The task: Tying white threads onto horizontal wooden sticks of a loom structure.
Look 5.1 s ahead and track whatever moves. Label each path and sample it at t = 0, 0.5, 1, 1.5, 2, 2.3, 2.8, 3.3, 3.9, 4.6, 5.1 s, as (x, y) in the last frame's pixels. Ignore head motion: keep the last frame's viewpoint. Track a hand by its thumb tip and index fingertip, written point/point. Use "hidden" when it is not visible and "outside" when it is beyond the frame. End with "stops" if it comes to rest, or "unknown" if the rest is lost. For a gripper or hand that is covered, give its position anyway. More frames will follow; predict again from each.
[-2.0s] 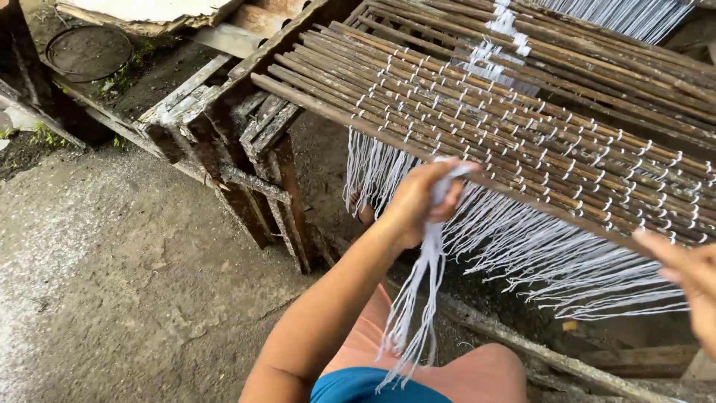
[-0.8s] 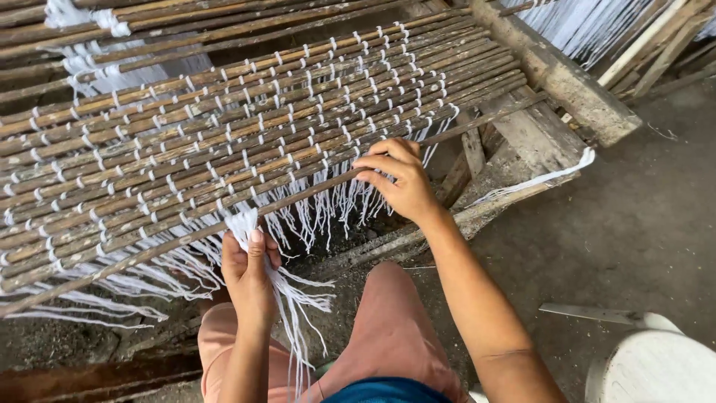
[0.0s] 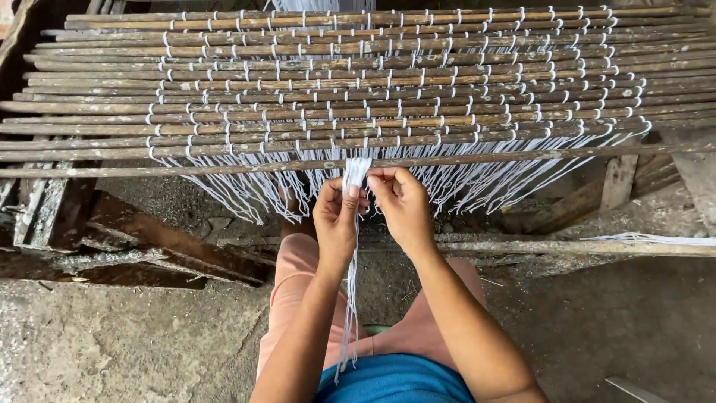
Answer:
long thin wooden stick: (364, 163) (365, 166) (378, 178) stops
bundle of white threads: (355, 190) (360, 189) (340, 189) (343, 190) (340, 188) (338, 188) (336, 187) (331, 194) (310, 186) (334, 187) (336, 188)
left hand: (353, 187)/(355, 187) (362, 188)/(363, 185) (332, 182)/(335, 180) (371, 197)/(368, 197) (360, 193)/(360, 196) (358, 189)/(359, 195) (350, 186)/(354, 199) (383, 205)/(363, 191) (325, 198)/(335, 206) (338, 194)/(349, 191) (343, 191)/(349, 194)
right hand: (371, 179)/(369, 173) (374, 180)/(371, 180) (405, 174)/(401, 177) (371, 193)/(374, 189) (404, 188)/(398, 185) (438, 199)/(426, 205) (434, 206)/(420, 220) (389, 186)/(386, 199) (605, 167)/(603, 176) (412, 246)/(418, 260) (347, 181)/(346, 181)

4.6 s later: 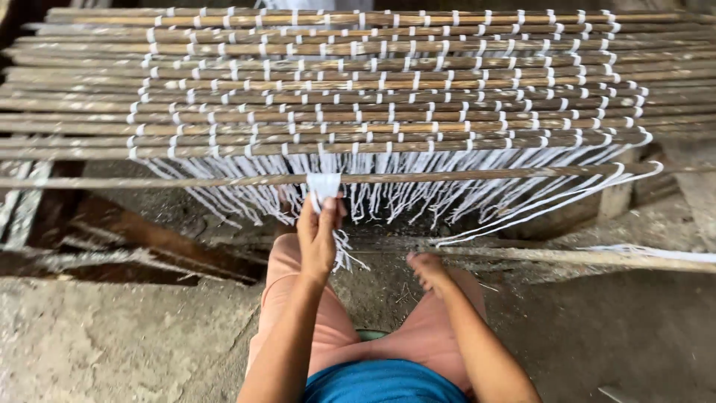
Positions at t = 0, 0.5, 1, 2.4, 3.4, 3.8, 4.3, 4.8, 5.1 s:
bundle of white threads: (324, 193) (324, 195) (324, 193) (299, 196) (299, 199) (303, 197) (307, 192) stops
left hand: (329, 200)/(340, 197) (332, 198)/(339, 201) (324, 195)/(335, 201) (304, 199)/(310, 199) (305, 204)/(312, 210) (304, 201)/(307, 217) (309, 198)/(312, 210) (289, 205)/(294, 213) (292, 205)/(301, 211)
right hand: (407, 250)/(412, 264) (336, 188)/(336, 187) (372, 188)/(366, 187) (516, 187)/(500, 188) (544, 199)/(512, 212) (530, 190)/(517, 203) (522, 192)/(512, 210) (526, 196)/(525, 214) (515, 197)/(505, 211)

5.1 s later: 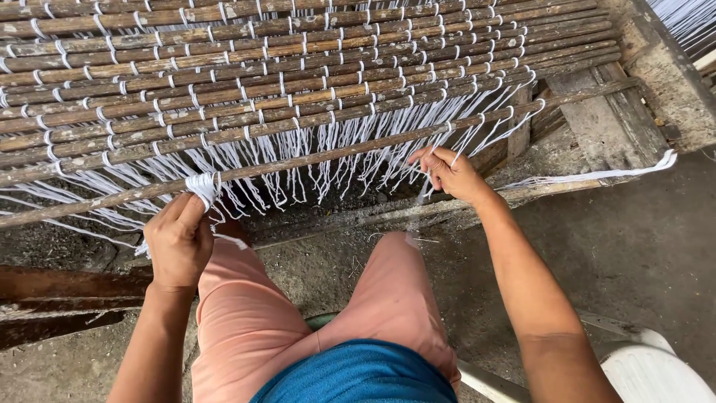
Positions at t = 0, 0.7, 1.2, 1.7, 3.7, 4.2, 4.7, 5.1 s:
bundle of white threads: (204, 189) (220, 200) stops
left hand: (194, 208)/(207, 211) (356, 231)/(371, 221) (413, 179)/(417, 181) (406, 182)/(414, 184) unknown
right hand: (427, 153)/(420, 168) (422, 155)/(418, 173) (428, 166)/(425, 160) (443, 177)/(446, 178) (334, 282)/(327, 279) (249, 195)/(236, 188) (279, 182)/(268, 180) (246, 195)/(245, 183)

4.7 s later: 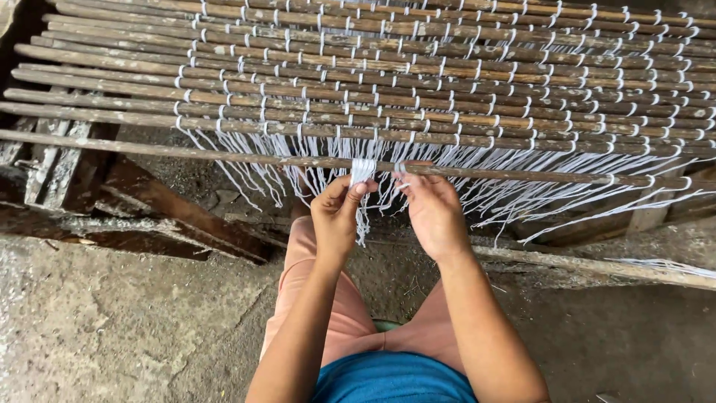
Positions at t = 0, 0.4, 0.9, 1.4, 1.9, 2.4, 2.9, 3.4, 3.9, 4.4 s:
bundle of white threads: (361, 185) (362, 186) (346, 180) (347, 182) (355, 180) (357, 178) (356, 179) (332, 168) (334, 175) (334, 177)
left hand: (366, 184)/(371, 182) (364, 187)/(366, 183) (354, 182)/(352, 186) (354, 185)/(352, 190) (352, 184)/(357, 189) (352, 186)/(357, 189) (349, 188)/(360, 191) (321, 177)/(330, 179) (332, 181)/(340, 189) (331, 182)/(340, 188)
right hand: (415, 183)/(407, 179) (378, 186)/(378, 175) (479, 181)/(469, 179) (539, 183)/(498, 189) (392, 285)/(402, 294) (370, 176)/(369, 176) (403, 179)/(396, 172) (407, 171)/(406, 165) (466, 179)/(444, 181) (409, 215)/(398, 227)

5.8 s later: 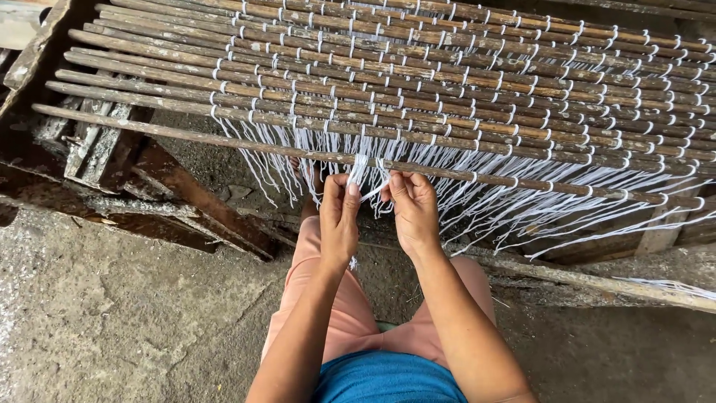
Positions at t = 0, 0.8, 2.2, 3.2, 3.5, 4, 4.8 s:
bundle of white threads: (357, 177) (334, 176) (346, 177) (321, 172) (308, 171) (310, 169) (298, 170)
left hand: (352, 185)/(357, 188) (337, 178)/(349, 181) (344, 184)/(362, 192) (311, 176)/(320, 180) (301, 181)/(312, 182) (307, 174)/(319, 173) (289, 174)/(300, 177)
right hand: (392, 174)/(390, 176) (403, 181)/(400, 179) (438, 178)/(391, 197) (354, 181)/(354, 180) (353, 181)/(348, 167) (364, 170)/(339, 177) (347, 240)/(350, 250)

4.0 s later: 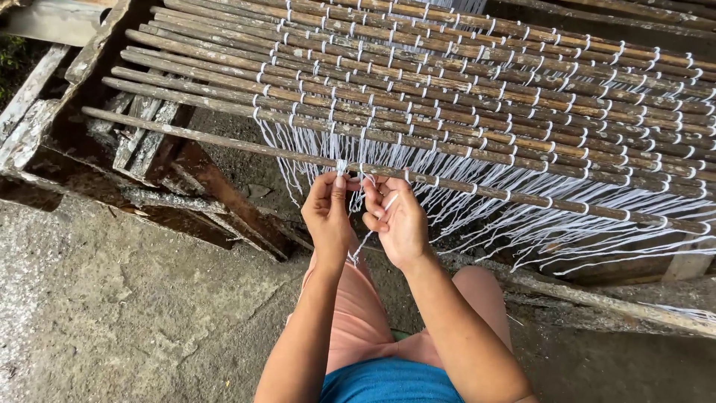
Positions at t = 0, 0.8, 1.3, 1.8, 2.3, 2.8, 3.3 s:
bundle of white threads: (341, 171) (330, 171) (287, 170) (282, 164) (284, 167) (287, 172) (280, 170)
left hand: (339, 176)/(350, 175) (321, 174)/(331, 178) (274, 182)/(286, 180) (267, 171)/(279, 175) (276, 179)/(279, 175) (276, 189)/(284, 186) (268, 182)/(274, 182)
right hand: (393, 174)/(368, 180) (366, 244)/(367, 254) (325, 221)/(321, 225) (315, 167)/(312, 169) (346, 233)/(338, 241) (321, 227)/(314, 227) (291, 175)/(283, 180)

